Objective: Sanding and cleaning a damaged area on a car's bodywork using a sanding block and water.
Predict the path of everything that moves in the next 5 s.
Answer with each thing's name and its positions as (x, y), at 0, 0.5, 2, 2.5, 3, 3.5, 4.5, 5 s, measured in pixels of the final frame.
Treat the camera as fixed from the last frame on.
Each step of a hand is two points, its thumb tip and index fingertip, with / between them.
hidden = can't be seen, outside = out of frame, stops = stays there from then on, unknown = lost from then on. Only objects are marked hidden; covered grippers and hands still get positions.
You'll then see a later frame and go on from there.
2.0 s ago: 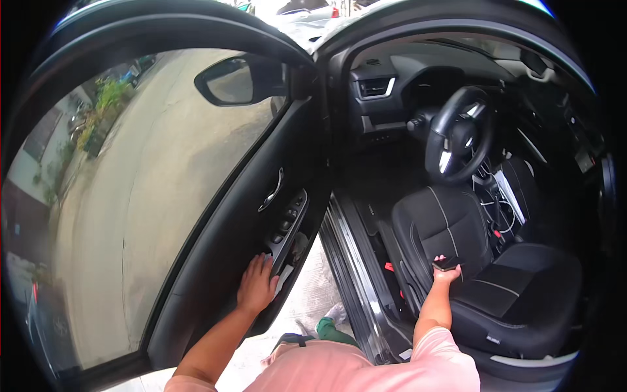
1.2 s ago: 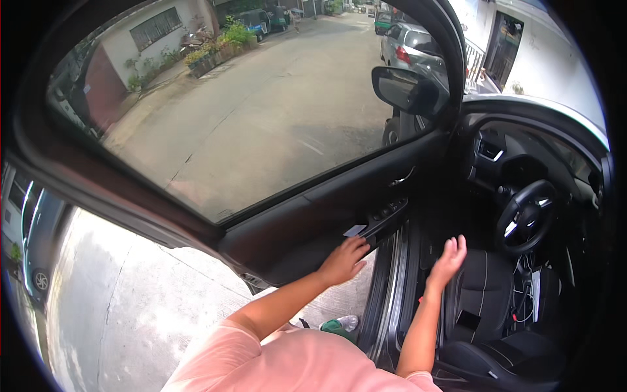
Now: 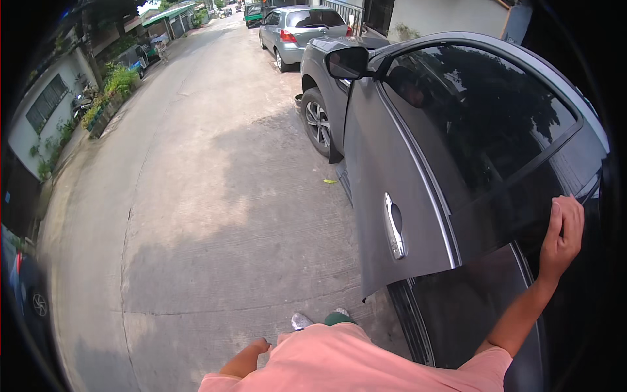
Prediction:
gray car driver's door: (436, 171) (439, 150) (439, 150) hidden hidden hidden hidden hidden
left hand: (273, 348)/(267, 346) (286, 260)/(282, 259) (234, 129)/(232, 133) (247, 83)/(245, 86) (289, 78)/(289, 80) (301, 83)/(303, 86) (306, 101)/(309, 103) (303, 103)/(306, 106)
right hand: (559, 205)/(557, 207) (378, 195)/(377, 198) (288, 89)/(289, 91) (286, 82)/(286, 84) (292, 76)/(293, 78) (289, 80)/(289, 82) (294, 91)/(294, 93) (294, 91)/(294, 94)

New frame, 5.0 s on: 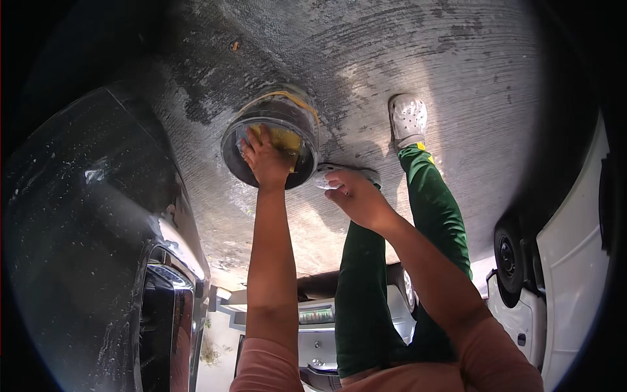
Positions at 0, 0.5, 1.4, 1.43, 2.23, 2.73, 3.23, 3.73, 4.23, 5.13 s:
black sanding block: hidden hidden (296, 168) (308, 174) (338, 174) (367, 138) (320, 215) (331, 166) (331, 167) (341, 143)
black sandpaper sheet with yellow backing: (279, 142) (277, 150) (250, 164) (253, 165) (338, 123) (324, 149) (325, 143) (313, 156) (325, 163) (339, 136)
left hand: (279, 145)/(259, 129) (269, 150)/(264, 140) (233, 176)/(233, 168) (233, 180)/(234, 172) (289, 129)/(313, 127) (298, 139)/(304, 136) (281, 153)/(311, 142) (272, 158)/(293, 144) (299, 166)/(317, 148) (278, 157)/(287, 151)
right hand: (328, 194)/(330, 180) (306, 207)/(301, 194) (294, 177)/(298, 166) (301, 177)/(308, 166) (356, 182)/(343, 163) (362, 126)/(368, 102) (320, 189)/(320, 182) (328, 172)/(334, 145) (327, 172)/(331, 144) (338, 163)/(351, 127)

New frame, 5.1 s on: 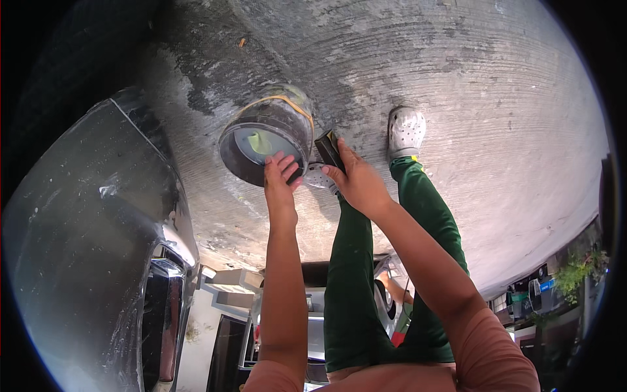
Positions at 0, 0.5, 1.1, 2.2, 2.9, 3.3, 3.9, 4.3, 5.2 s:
black sanding block: (331, 154) (336, 172) (331, 190) (571, 216) (544, 210) (535, 211) (532, 212) (531, 232) hidden
black sandpaper sheet with yellow backing: (329, 150) (334, 169) (331, 186) (575, 209) (545, 205) (537, 205) (535, 204) (533, 224) hidden
light green cloth: (260, 143) (267, 147) outside hidden hidden hidden hidden hidden hidden
left hand: (270, 160)/(280, 153) (262, 158)/(262, 152) outside/(217, 374) unknown
right hand: (325, 173)/(343, 139) (330, 168)/(335, 151) (328, 178)/(324, 157) (580, 217)/(582, 179) (546, 213)/(547, 190) (541, 216)/(541, 180) (540, 211)/(539, 184) (545, 232)/(536, 187) unknown

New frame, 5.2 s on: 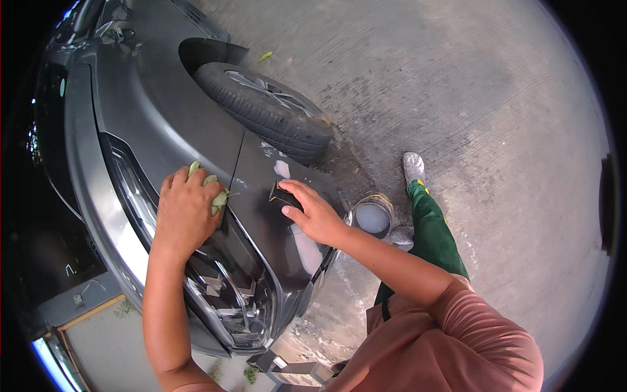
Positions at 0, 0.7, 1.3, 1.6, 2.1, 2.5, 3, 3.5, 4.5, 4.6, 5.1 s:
black sanding block: (289, 198) (257, 180) (292, 183) (296, 179) (300, 170) (303, 171) (360, 159) (506, 246) (503, 290) (495, 303) (502, 280)
black sandpaper sheet with yellow backing: (285, 196) (254, 178) (289, 180) (295, 176) (297, 166) (300, 167) (358, 155) (506, 246) (504, 289) (495, 302) (503, 279)
light green cloth: (208, 190) (215, 186) (213, 192) (215, 187) (215, 185) (213, 183) (210, 179) (221, 190) hidden hidden hidden
left hand: (212, 211)/(215, 190) (221, 208)/(225, 187) (231, 209)/(235, 195) (240, 204)/(242, 190) (242, 195)/(246, 184) (240, 194)/(243, 181) (237, 195)/(242, 176) (230, 198)/(238, 177) (229, 189)/(227, 158) (230, 186)/(228, 156) (225, 186)/(223, 158)
right hand: (289, 208)/(286, 185) (256, 200)/(247, 182) (291, 185)/(292, 170) (294, 172)/(295, 163) (292, 165)/(293, 161) (291, 160)/(294, 158) (352, 150)/(360, 142) (502, 250)/(511, 245) (500, 290)/(504, 289) (493, 303)/(497, 301) (497, 282)/(501, 281)

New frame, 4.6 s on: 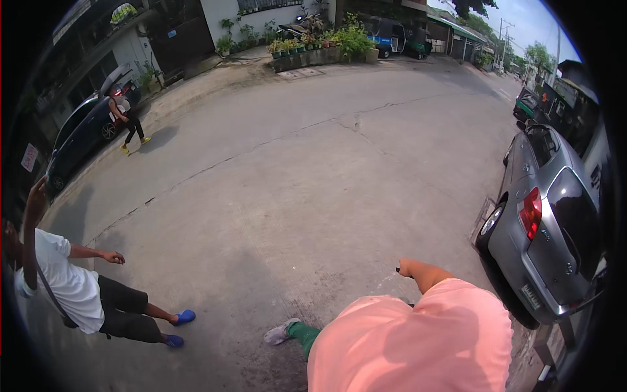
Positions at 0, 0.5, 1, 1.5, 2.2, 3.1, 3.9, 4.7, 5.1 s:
black sanding block: (400, 269) (379, 273) (350, 284) (349, 284) (343, 286) (347, 285) (346, 285) (348, 285) (417, 198)
black sandpaper sheet with yellow backing: (399, 269) (378, 273) (349, 284) (345, 285) (340, 288) (344, 286) (343, 286) (345, 286) (416, 197)
right hand: (399, 273)/(399, 267) (380, 279)/(381, 273) (351, 292)/(355, 283) (345, 291)/(344, 280) (340, 292)/(342, 284) (344, 291)/(346, 282) (345, 292)/(346, 283) (345, 289)/(348, 280) (420, 202)/(433, 177)

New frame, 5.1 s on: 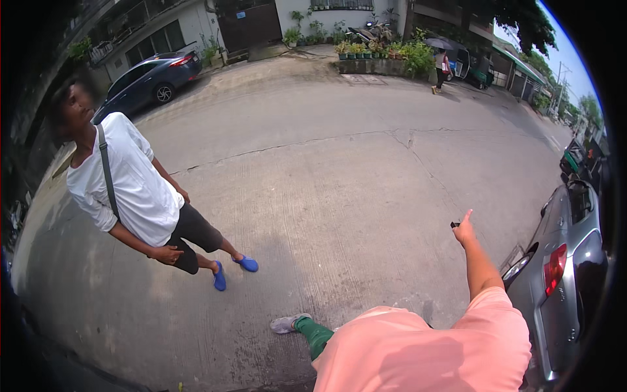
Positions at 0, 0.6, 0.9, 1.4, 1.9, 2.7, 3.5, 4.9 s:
black sanding block: (456, 226) (415, 258) (289, 321) (98, 390) (328, 303) (330, 302) (344, 296) (473, 186)
black sandpaper sheet with yellow backing: (455, 225) (411, 256) (288, 322) (94, 390) (327, 305) (328, 303) (342, 297) (477, 181)
right hand: (457, 231)/(475, 209) (411, 260)/(416, 233) (302, 325)/(278, 303) (117, 386)/(67, 364) (331, 310)/(330, 300) (331, 308)/(331, 299) (344, 303)/(344, 295) (479, 172)/(503, 178)

